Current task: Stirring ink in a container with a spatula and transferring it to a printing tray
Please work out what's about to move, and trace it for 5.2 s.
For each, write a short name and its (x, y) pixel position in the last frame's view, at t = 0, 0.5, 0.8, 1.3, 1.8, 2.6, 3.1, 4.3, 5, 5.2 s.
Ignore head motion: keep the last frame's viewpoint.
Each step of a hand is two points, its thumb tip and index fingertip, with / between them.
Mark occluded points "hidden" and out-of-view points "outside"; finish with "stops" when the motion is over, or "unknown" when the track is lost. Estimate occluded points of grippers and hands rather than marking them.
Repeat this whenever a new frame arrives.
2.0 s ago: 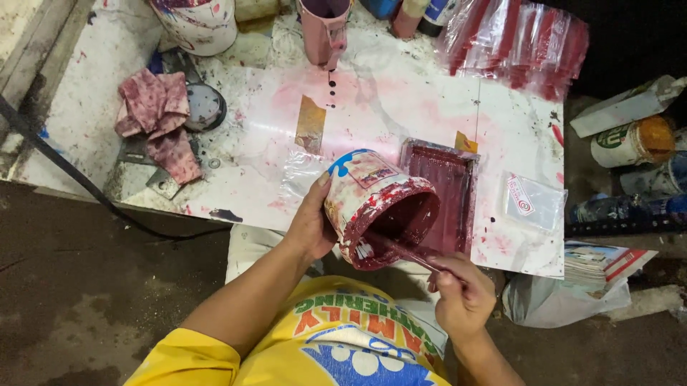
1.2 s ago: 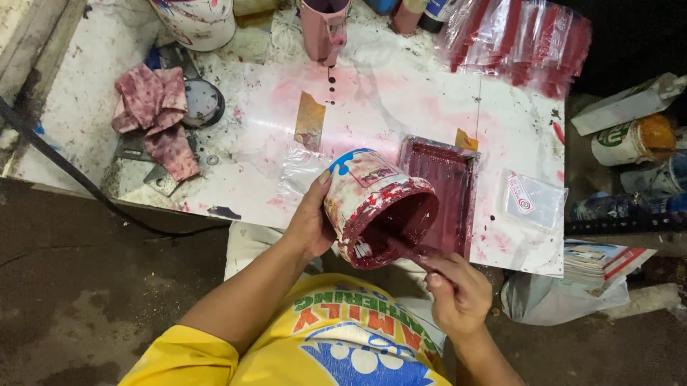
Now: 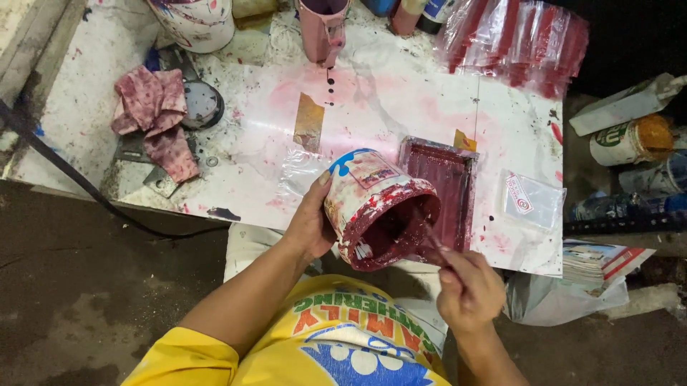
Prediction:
white tub of dark red ink: (381, 208) (380, 207) (381, 207) (380, 207) (379, 207) (378, 206) (379, 206) (383, 201) (376, 195) (383, 189)
long ink-covered spatula: (438, 247) (417, 256) (423, 250) (430, 243) (418, 254) (412, 251) (425, 252) (434, 239) (426, 227) (442, 223)
left hand: (327, 176)/(355, 175) (327, 175)/(353, 175) (327, 176)/(355, 177) (327, 174)/(352, 173) (328, 176)/(353, 175) (325, 174)/(350, 173) (327, 174)/(352, 174) (330, 168)/(359, 169) (326, 165)/(349, 163) (331, 159)/(350, 160)
right hand: (444, 274)/(446, 254) (441, 280)/(432, 267) (436, 271)/(432, 256) (454, 276)/(447, 257) (431, 274)/(424, 260) (448, 280)/(436, 261) (432, 270)/(428, 254) (484, 278)/(475, 260) (499, 252)/(481, 247) (514, 246)/(495, 242)

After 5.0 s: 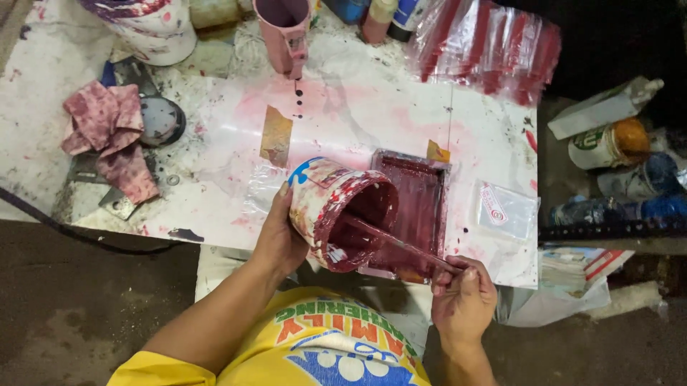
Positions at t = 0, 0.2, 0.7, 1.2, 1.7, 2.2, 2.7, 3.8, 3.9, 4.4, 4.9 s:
white tub of dark red ink: (342, 213) (350, 207) (361, 207) (366, 205) (368, 202) (366, 199) (366, 200) (345, 197) stops
long ink-covered spatula: (397, 242) (414, 237) (434, 234) (433, 228) (441, 225) (441, 224) (448, 225) (459, 217) (457, 217) (450, 214) (447, 215)
left hand: (288, 185)/(315, 179) (294, 178)/(317, 177) (305, 178)/(331, 176) (311, 174)/(336, 171) (313, 169)/(337, 169) (313, 170)/(336, 166) (314, 171)/(336, 168) (292, 170)/(313, 167) (291, 172)/(315, 168) stops
right hand: (469, 268)/(452, 263) (485, 262)/(466, 256) (509, 270)/(489, 259) (498, 255)/(481, 252) (510, 255)/(491, 250) (510, 254)/(491, 249) (518, 253)/(497, 249) (509, 245)/(499, 247) (506, 243)/(497, 238) (491, 239)/(482, 233) (484, 240)/(475, 234)

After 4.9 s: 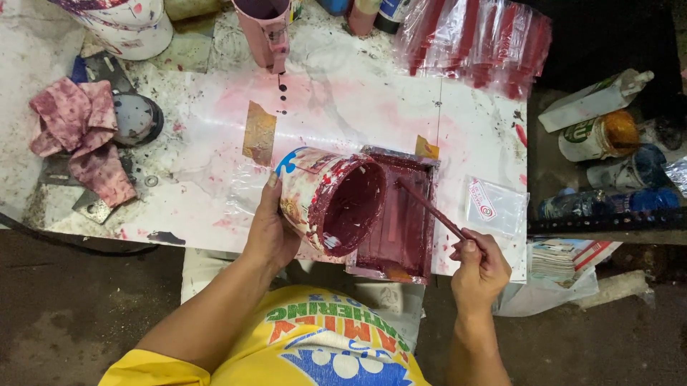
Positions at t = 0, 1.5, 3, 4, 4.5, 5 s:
white tub of dark red ink: (333, 200) (338, 193) (318, 203) (341, 208) (350, 202) (341, 190)
long ink-covered spatula: (437, 213) (463, 214) (361, 240) (385, 250) (418, 244) (473, 206)
left hand: (274, 173)/(303, 171) (283, 171)/(310, 169) (256, 185)/(287, 173) (280, 179)/(310, 175) (291, 175)/(320, 169) (287, 167)/(314, 167)
right hand: (473, 239)/(464, 232) (513, 249)/(503, 245) unknown

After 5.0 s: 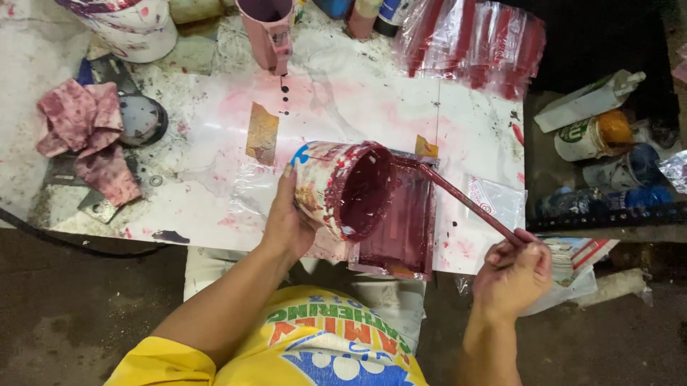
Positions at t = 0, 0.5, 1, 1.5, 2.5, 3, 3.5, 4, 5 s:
white tub of dark red ink: (342, 190) (338, 192) (337, 193) (338, 193) (345, 196) (360, 161) (376, 85) (364, 50) (359, 79)
long ink-covered spatula: (472, 205) (442, 205) (440, 204) (437, 201) (434, 235) (401, 211) (410, 112) (376, 73) hidden
left hand: (290, 168)/(315, 167) (282, 167)/(311, 166) (281, 169)/(311, 168) (281, 170)/(311, 168) (291, 170)/(318, 170) (295, 141)/(331, 144) (318, 81)/(325, 87) (325, 69)/(327, 65) (299, 235)/(304, 222)
right hand: (533, 243)/(520, 244) (485, 227)/(478, 221) (476, 225)/(470, 220) (472, 222)/(466, 217) (498, 274)/(492, 263) (398, 201)/(401, 168) (398, 140)/(394, 130) (385, 101)/(391, 76) unknown

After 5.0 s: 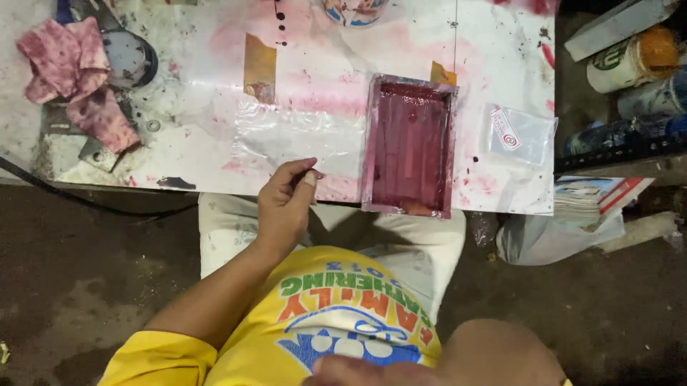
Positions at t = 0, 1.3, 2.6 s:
left hand: (309, 177)/(314, 164) (345, 163)/(334, 135) (382, 176)/(371, 131)

